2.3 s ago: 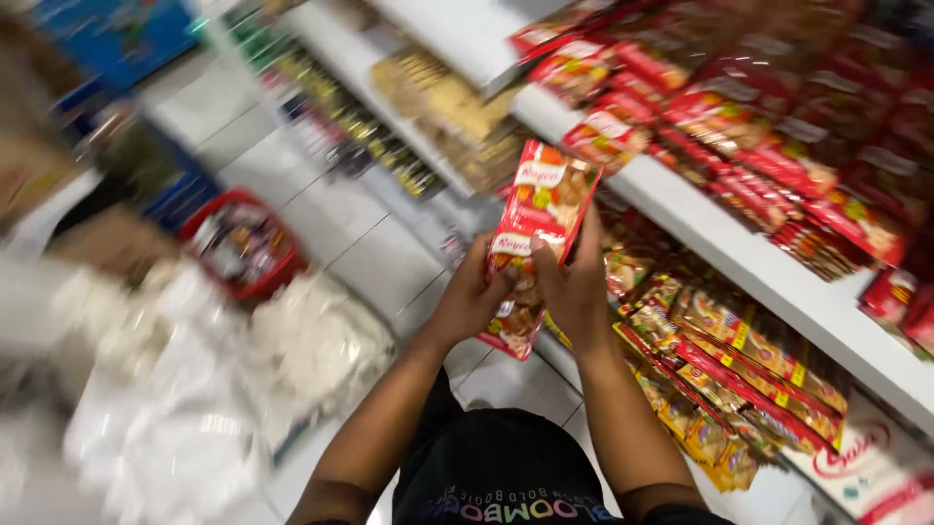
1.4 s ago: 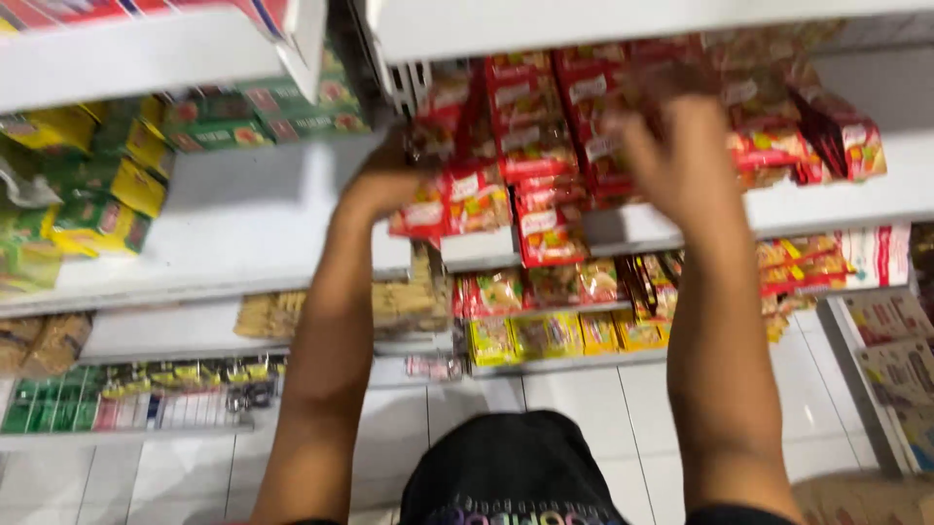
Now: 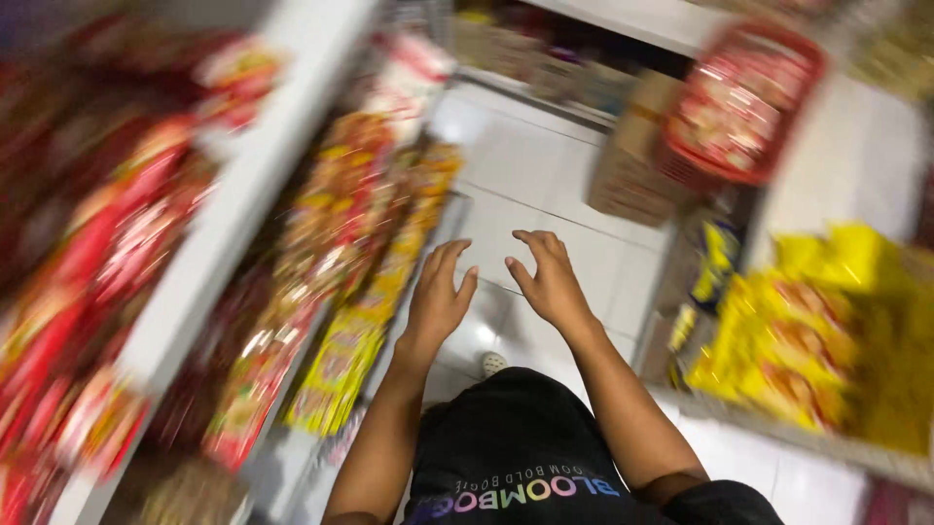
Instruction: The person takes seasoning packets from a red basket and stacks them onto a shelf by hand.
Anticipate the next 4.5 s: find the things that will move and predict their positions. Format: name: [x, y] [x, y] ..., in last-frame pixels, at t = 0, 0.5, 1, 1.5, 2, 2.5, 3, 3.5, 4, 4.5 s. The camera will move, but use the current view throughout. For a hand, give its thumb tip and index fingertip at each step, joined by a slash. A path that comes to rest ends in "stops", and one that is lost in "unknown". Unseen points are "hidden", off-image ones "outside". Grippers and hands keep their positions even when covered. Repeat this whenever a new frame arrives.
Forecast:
red Royco seasoning packet strip: hidden hidden hidden hidden hidden [802, 57] [789, 62] [818, 219] [679, 326] outside
left hand: [474, 270]/[465, 242] [588, 197]/[594, 176] [646, 97]/[651, 89] [753, 37]/[760, 28] [769, 48]/[774, 30] [800, 52]/[803, 48] [799, 43]/[802, 46] [816, 195]/[838, 200] [713, 265]/[715, 274] outside
right hand: [510, 264]/[518, 238] [650, 222]/[671, 208] [690, 134]/[707, 127] [768, 81]/[782, 74] [749, 78]/[762, 73] [775, 67]/[801, 60] [781, 82]/[777, 75] [803, 244]/[804, 222] [670, 421]/[678, 421] outside

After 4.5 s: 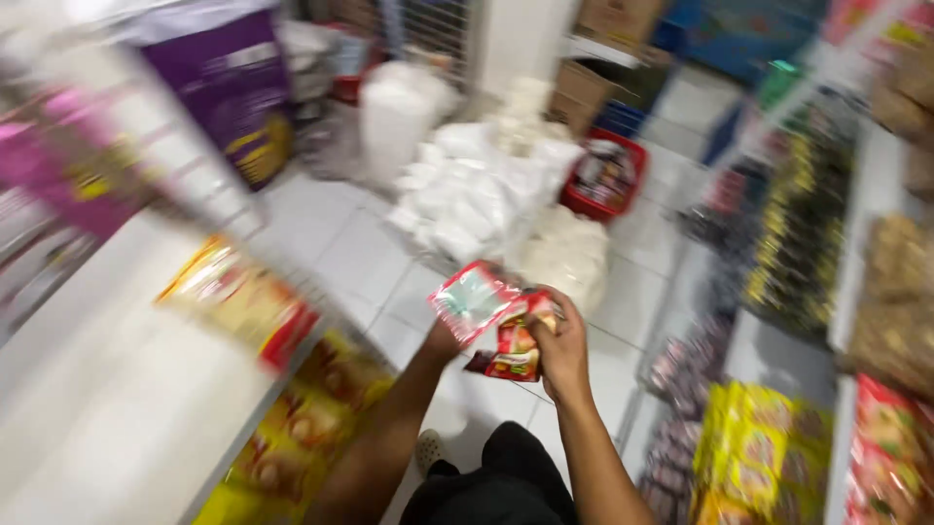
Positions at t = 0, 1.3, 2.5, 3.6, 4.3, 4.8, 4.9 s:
red Royco seasoning packet strip: [499, 318] [849, 73] outside outside outside outside outside
left hand: [494, 297]/[493, 269] outside outside outside outside outside outside
right hand: [528, 322]/[537, 291] [779, 96]/[821, 99] outside outside outside outside outside

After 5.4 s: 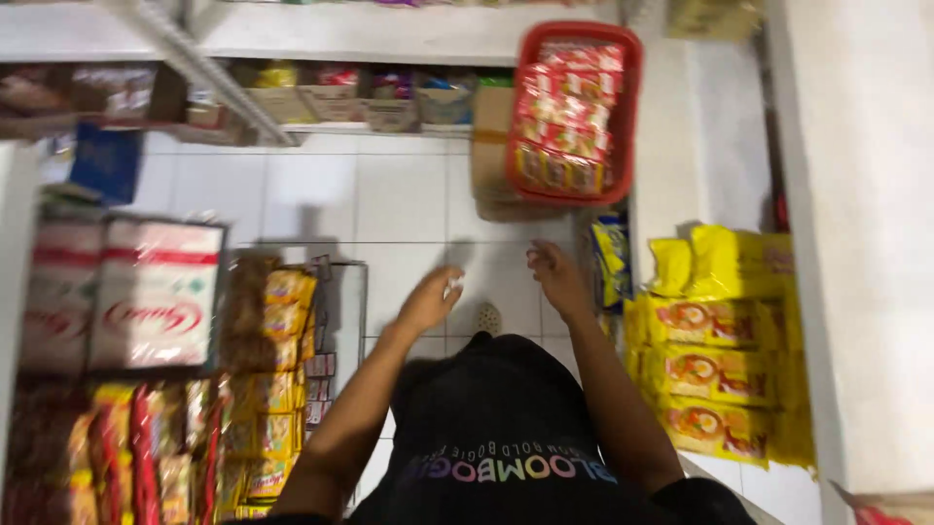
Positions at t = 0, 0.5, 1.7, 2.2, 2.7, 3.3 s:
red Royco seasoning packet strip: hidden hidden [627, 159] [614, 96] [603, 139] [328, 266]
left hand: [461, 288]/[463, 274] [558, 188]/[554, 183] [604, 128]/[591, 126] [615, 101]/[609, 97] [560, 173]/[559, 159] [304, 248]/[297, 235]
right hand: [537, 258]/[532, 243] [607, 228]/[604, 220] [616, 202]/[615, 200] [625, 157]/[604, 166] [620, 114]/[620, 108] [350, 276]/[341, 258]

